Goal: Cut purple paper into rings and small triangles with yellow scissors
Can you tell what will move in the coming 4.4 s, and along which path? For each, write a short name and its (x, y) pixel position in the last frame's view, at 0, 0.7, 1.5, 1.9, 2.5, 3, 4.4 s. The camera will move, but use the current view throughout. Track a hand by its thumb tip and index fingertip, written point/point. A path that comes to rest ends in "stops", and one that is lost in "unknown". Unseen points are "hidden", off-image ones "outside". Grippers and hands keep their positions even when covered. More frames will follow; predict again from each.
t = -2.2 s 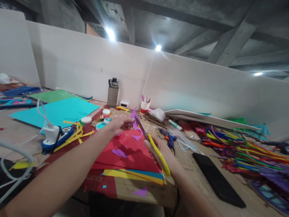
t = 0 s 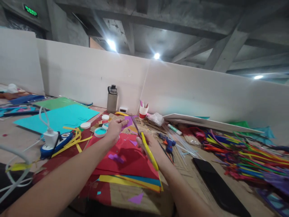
right hand: (136, 138)/(137, 139) (138, 136)/(140, 141) (139, 137)/(138, 141) (138, 136)/(138, 142) (138, 137)/(138, 142) (138, 137)/(138, 142) (137, 139)/(142, 145)

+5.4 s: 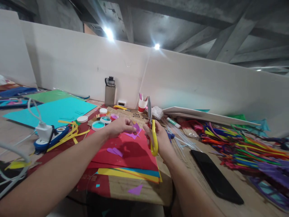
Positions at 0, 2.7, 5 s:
yellow-handled scissors: (152, 125) (142, 131) hidden
purple paper piece: (136, 128) (129, 112) (129, 113)
left hand: (137, 130)/(134, 131) (130, 114)/(130, 116) (130, 115)/(129, 116)
right hand: (142, 126)/(145, 125) (136, 132)/(139, 139) unknown

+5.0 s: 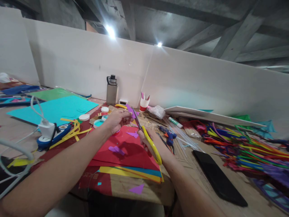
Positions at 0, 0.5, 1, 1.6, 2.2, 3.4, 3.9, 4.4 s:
yellow-handled scissors: hidden hidden (144, 131) (144, 131) (143, 131) (143, 133) (150, 127) (153, 125)
purple paper piece: (131, 112) (131, 111) (131, 111) (131, 111) (131, 112) (131, 113) (134, 116) (140, 135)
left hand: (132, 114)/(131, 115) (132, 114)/(131, 115) (132, 114)/(130, 115) (131, 114)/(130, 115) (133, 115)/(131, 117) (132, 116)/(130, 116) (136, 119)/(132, 121) (138, 140)/(138, 141)

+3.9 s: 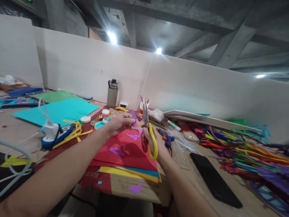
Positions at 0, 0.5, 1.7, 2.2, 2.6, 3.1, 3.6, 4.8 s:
yellow-handled scissors: (149, 129) (152, 127) (156, 126) (144, 134) stops
purple paper piece: (134, 118) (139, 136) (141, 127) (129, 114) (131, 117) (131, 119) stops
left hand: (136, 121)/(132, 123) (138, 141)/(138, 142) (140, 128)/(138, 130) (130, 114)/(126, 118) (132, 118)/(128, 120) stops
right hand: (143, 128)/(142, 128) (141, 131)/(146, 125) (148, 124)/(150, 123) (139, 134)/(141, 141) (140, 133)/(142, 140) (140, 133)/(142, 140) (140, 134)/(142, 141) (141, 131)/(140, 138)

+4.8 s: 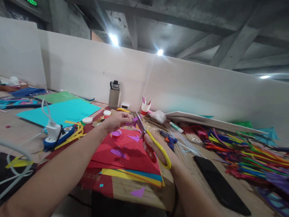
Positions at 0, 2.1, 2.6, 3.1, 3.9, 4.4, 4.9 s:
yellow-handled scissors: (147, 135) (146, 134) hidden hidden (155, 128) (157, 129) (151, 131)
purple paper piece: (135, 120) (139, 120) (138, 120) (138, 120) (143, 126) (146, 126) (143, 126)
left hand: (135, 122)/(131, 123) (140, 121)/(138, 123) (140, 122)/(137, 124) (140, 122)/(138, 124) (145, 126)/(143, 128) (148, 128)/(145, 131) (145, 126)/(142, 129)

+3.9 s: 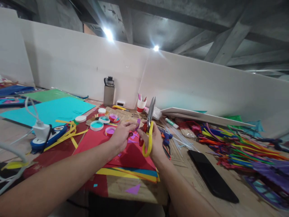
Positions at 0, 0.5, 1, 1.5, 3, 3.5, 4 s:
yellow-handled scissors: (149, 125) (152, 126) (145, 128) (139, 131) (150, 127) (139, 132) (139, 132)
purple paper piece: (138, 124) (141, 123) (138, 123) (130, 114) (140, 123) (128, 111) (128, 112)
left hand: (139, 124)/(137, 125) (142, 126)/(140, 128) (140, 123)/(137, 127) (133, 116)/(129, 119) (141, 126)/(139, 127) (128, 113)/(126, 114) (129, 114)/(127, 115)

